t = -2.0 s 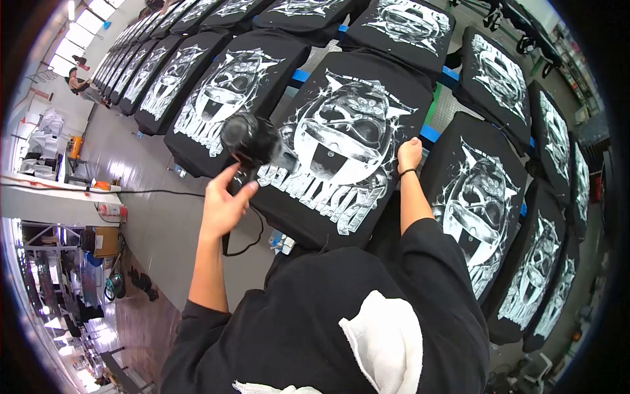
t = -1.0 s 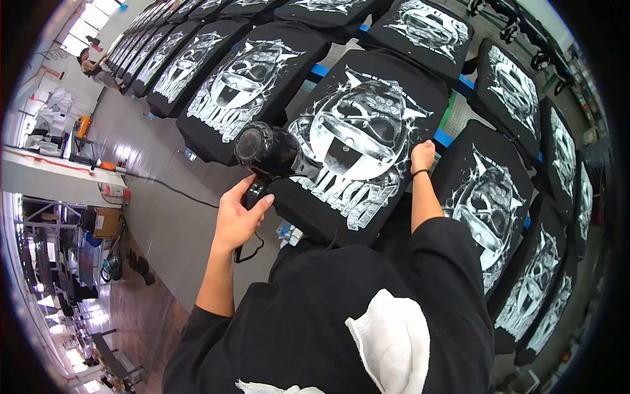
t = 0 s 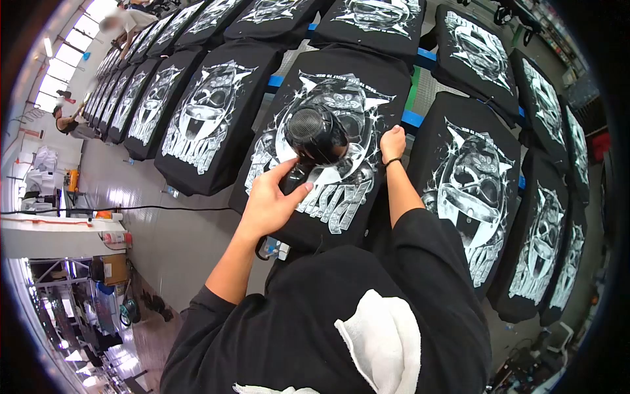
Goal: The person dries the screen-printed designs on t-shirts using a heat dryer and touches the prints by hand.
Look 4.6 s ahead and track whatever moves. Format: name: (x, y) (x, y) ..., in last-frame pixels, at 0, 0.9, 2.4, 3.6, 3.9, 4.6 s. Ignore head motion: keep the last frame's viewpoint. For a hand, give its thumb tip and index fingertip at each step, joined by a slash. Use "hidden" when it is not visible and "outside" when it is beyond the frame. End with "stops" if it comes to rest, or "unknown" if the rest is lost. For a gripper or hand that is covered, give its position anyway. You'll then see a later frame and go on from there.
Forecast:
black corded hair dryer: (316, 138) (347, 34) (206, 156) (317, 174) (306, 136) (239, 108)
left hand: (310, 187)/(296, 164) (347, 64)/(331, 53) (219, 192)/(207, 177) (308, 224)/(298, 198) (301, 187)/(290, 166) (246, 148)/(241, 136)

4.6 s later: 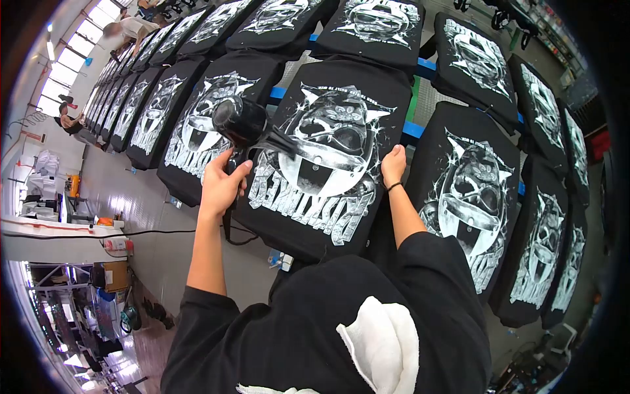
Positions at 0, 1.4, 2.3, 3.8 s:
black corded hair dryer: (243, 123) (338, 102) (257, 213) (208, 202)
left hand: (251, 163)/(246, 150) (328, 151)/(316, 130) (259, 257)/(249, 235) (219, 239)/(209, 223)

